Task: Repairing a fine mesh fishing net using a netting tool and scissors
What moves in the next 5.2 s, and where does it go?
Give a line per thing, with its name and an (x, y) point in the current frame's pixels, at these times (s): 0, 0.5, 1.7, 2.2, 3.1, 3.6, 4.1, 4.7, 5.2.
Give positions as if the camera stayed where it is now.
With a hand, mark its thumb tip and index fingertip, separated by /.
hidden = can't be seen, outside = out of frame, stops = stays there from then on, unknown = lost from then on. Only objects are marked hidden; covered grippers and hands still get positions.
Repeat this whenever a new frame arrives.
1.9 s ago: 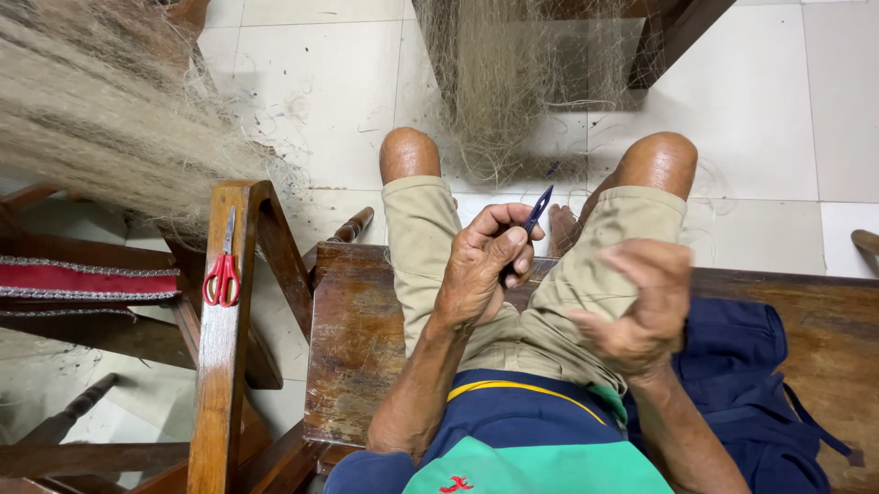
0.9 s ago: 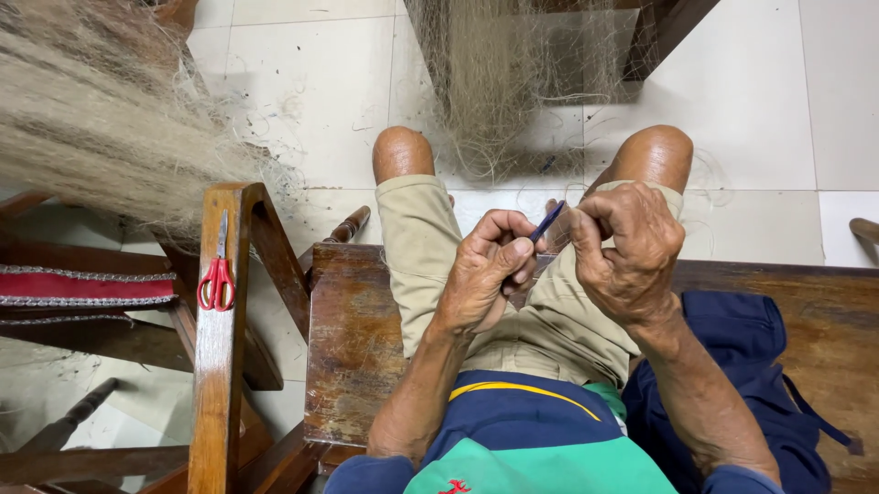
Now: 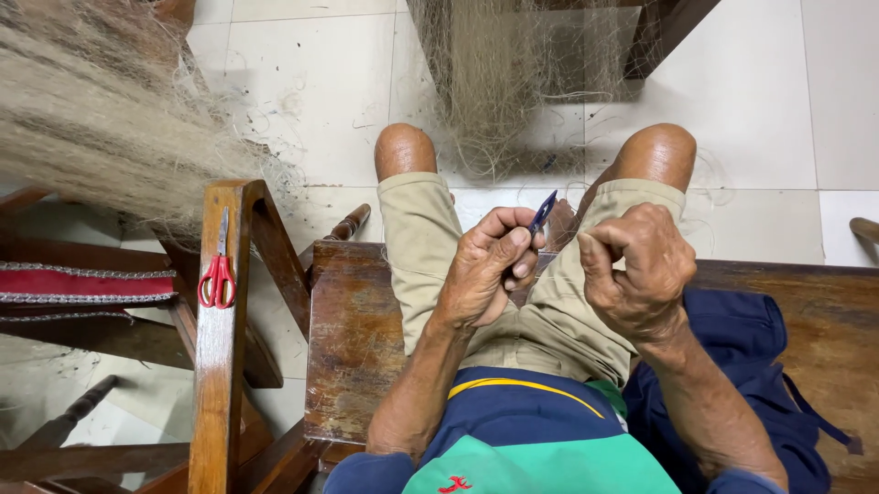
dark blue netting needle: (537, 220) (521, 208) (477, 183) (477, 171) (534, 231) (534, 230) (532, 221) (533, 217) (545, 227)
left hand: (524, 232)/(534, 220) (511, 222)/(513, 210) (465, 180)/(473, 157) (482, 180)/(476, 169) (527, 240)/(535, 220) (527, 242)/(532, 226) (523, 231)/(529, 220) (523, 228)/(526, 216) (533, 238)/(537, 222)
right hand: (582, 231)/(590, 239) (560, 282)/(564, 294) (552, 327)/(554, 334) (546, 386)/(546, 390) (591, 239)/(610, 210) (590, 208)/(620, 229) (598, 230)/(614, 243) (582, 242)/(601, 203) (538, 235)/(554, 228)

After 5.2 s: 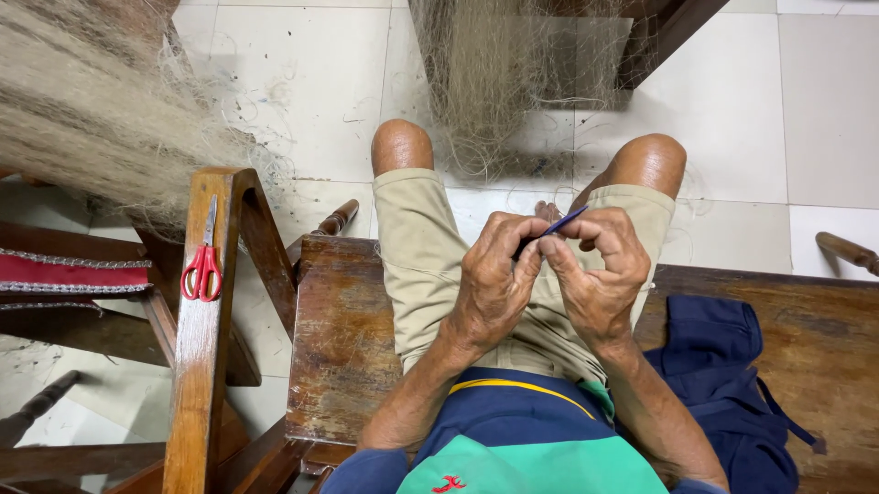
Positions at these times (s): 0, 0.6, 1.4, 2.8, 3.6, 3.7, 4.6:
dark blue netting needle: (552, 228) (530, 219) (538, 222) (506, 213) (488, 196) (490, 194) (455, 173)
left hand: (539, 238)/(544, 222) (517, 228)/(521, 201) (524, 233)/(521, 212) (500, 218)/(493, 202) (483, 209)/(476, 189) (487, 208)/(482, 183) (455, 187)/(455, 169)
right hand: (543, 235)/(558, 228) (546, 241)/(553, 246) (542, 227)/(547, 225) (585, 250)/(580, 222) (555, 283)/(564, 293) (558, 293)/(566, 301) (573, 294)/(585, 306)

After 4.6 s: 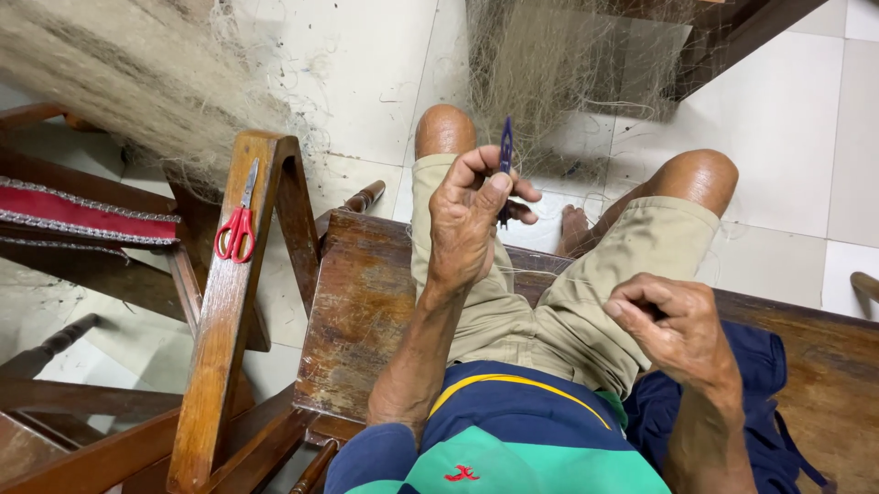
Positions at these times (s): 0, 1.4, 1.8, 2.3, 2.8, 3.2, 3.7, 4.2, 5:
dark blue netting needle: (505, 165) (514, 191) (528, 203) (527, 208) (489, 188) (477, 223) (519, 252) (518, 236) (440, 191)
thin clear nylon line: hidden hidden hidden hidden hidden (578, 277) (623, 239) (641, 248) hidden
left hand: (504, 179)/(505, 161) (512, 190)/(508, 178) (530, 209)/(524, 198) (524, 203)/(521, 201) (472, 180)/(471, 176) (468, 207)/(478, 204) (509, 260)/(529, 235) (505, 240)/(517, 234) (441, 181)/(446, 178)
right hand: (607, 303)/(617, 316) (569, 267)/(606, 226) (541, 238)/(555, 231) (582, 229)/(575, 231) (673, 268)/(672, 267) (724, 255)/(727, 247) (852, 217)/(835, 214) (870, 239)/(849, 232) (788, 270)/(783, 271)

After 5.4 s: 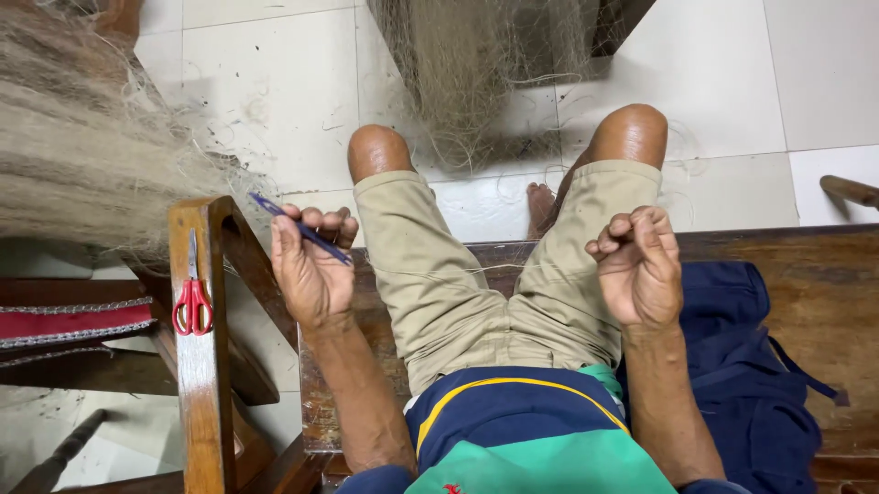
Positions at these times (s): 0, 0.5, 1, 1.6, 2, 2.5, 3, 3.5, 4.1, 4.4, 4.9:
dark blue netting needle: (302, 229) (285, 229) (279, 233) (273, 251) (276, 252) (455, 249) (482, 231) (469, 209) (454, 201) (426, 192) (402, 204)
thin clear nylon line: hidden hidden hidden hidden hidden (491, 238) (504, 224) (501, 206) (498, 195) (483, 176) (464, 175)
left hand: (280, 221)/(295, 209) (279, 232)/(292, 221) (275, 236)/(286, 229) (270, 252)/(280, 246) (270, 247)/(278, 240) (472, 241)/(474, 228) (501, 232)/(501, 227) (493, 210)/(490, 210) (487, 198)/(482, 197) (464, 182)/(457, 179) (436, 188)/(430, 186)
right hand: (647, 218)/(641, 218) (624, 209)/(623, 210) (694, 191)/(691, 194) (680, 197)/(677, 200) (644, 203)/(644, 206) (507, 238)/(508, 238) (508, 218)/(509, 222) (507, 198)/(506, 206) (511, 187)/(510, 196) (509, 164)/(509, 163) (492, 153)/(493, 137)

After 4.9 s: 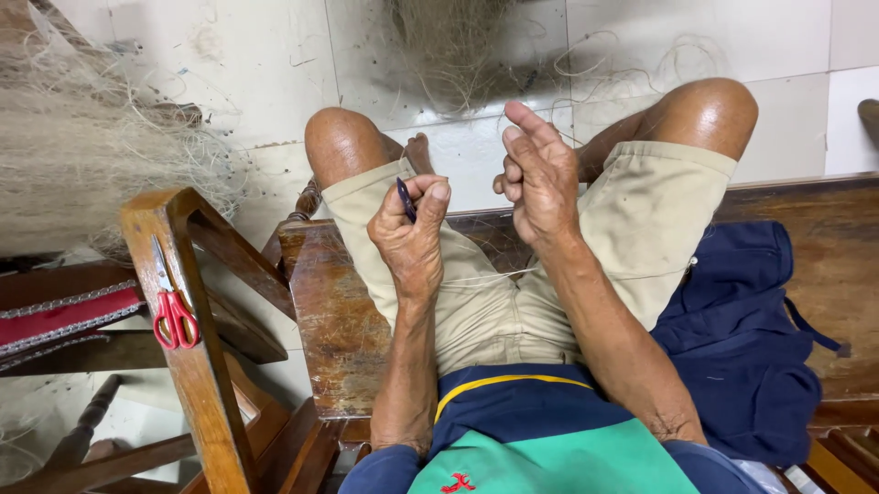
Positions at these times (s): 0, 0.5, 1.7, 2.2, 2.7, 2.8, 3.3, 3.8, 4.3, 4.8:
dark blue netting needle: (407, 202) (410, 203) (425, 197) (431, 197) (430, 197) (431, 196) (436, 196) (463, 184) (471, 195) (475, 185)
thin clear nylon line: (478, 159) (476, 164) (485, 167) (482, 169) (480, 171) (482, 174) (484, 183) (508, 174) (514, 184) (520, 174)
left hand: (446, 182)/(439, 177) (449, 187)/(442, 183) (457, 183)/(455, 182) (463, 187)/(460, 185) (461, 186)/(460, 186) (463, 185)/(460, 185) (468, 184)/(462, 180) (498, 173)/(491, 167) (507, 186)/(503, 180) (512, 174)/(509, 169)
right hand: (511, 130)/(510, 105) (522, 91)/(512, 92) (519, 129)/(517, 131) (527, 100)/(508, 97) (514, 114)/(524, 127) (515, 120)/(526, 134) (516, 151)/(514, 149) (519, 164)/(517, 164) (524, 176)/(523, 174) (522, 177)/(521, 174)

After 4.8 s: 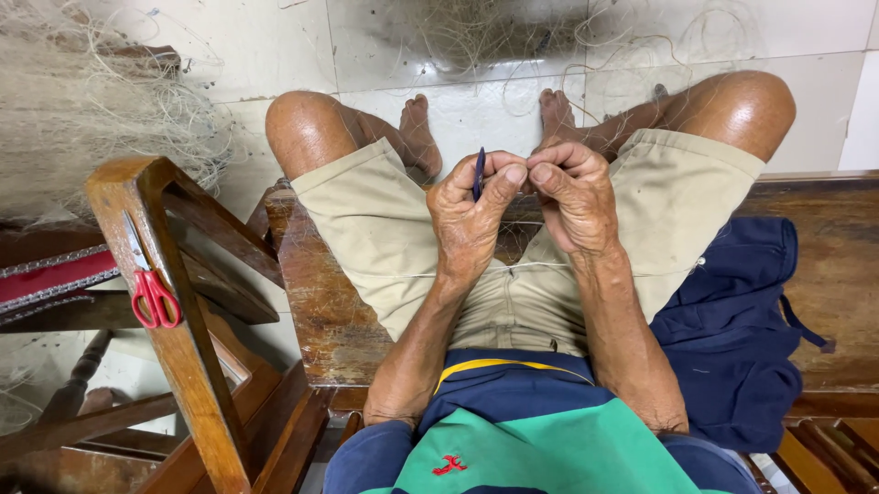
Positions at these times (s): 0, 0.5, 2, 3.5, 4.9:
dark blue netting needle: (478, 176) (482, 174) (439, 180) (439, 180) (452, 173)
thin clear nylon line: (527, 165) (530, 168) (494, 160) (485, 161) (498, 151)
left hand: (520, 167)/(516, 160) (521, 166)/(519, 159) (475, 167)/(471, 160) (477, 168)/(473, 162) (490, 155)/(484, 150)
right hand: (529, 166)/(528, 162) (525, 170)/(529, 166) (527, 131)/(521, 109) (525, 97)/(515, 98) (518, 121)/(514, 120)

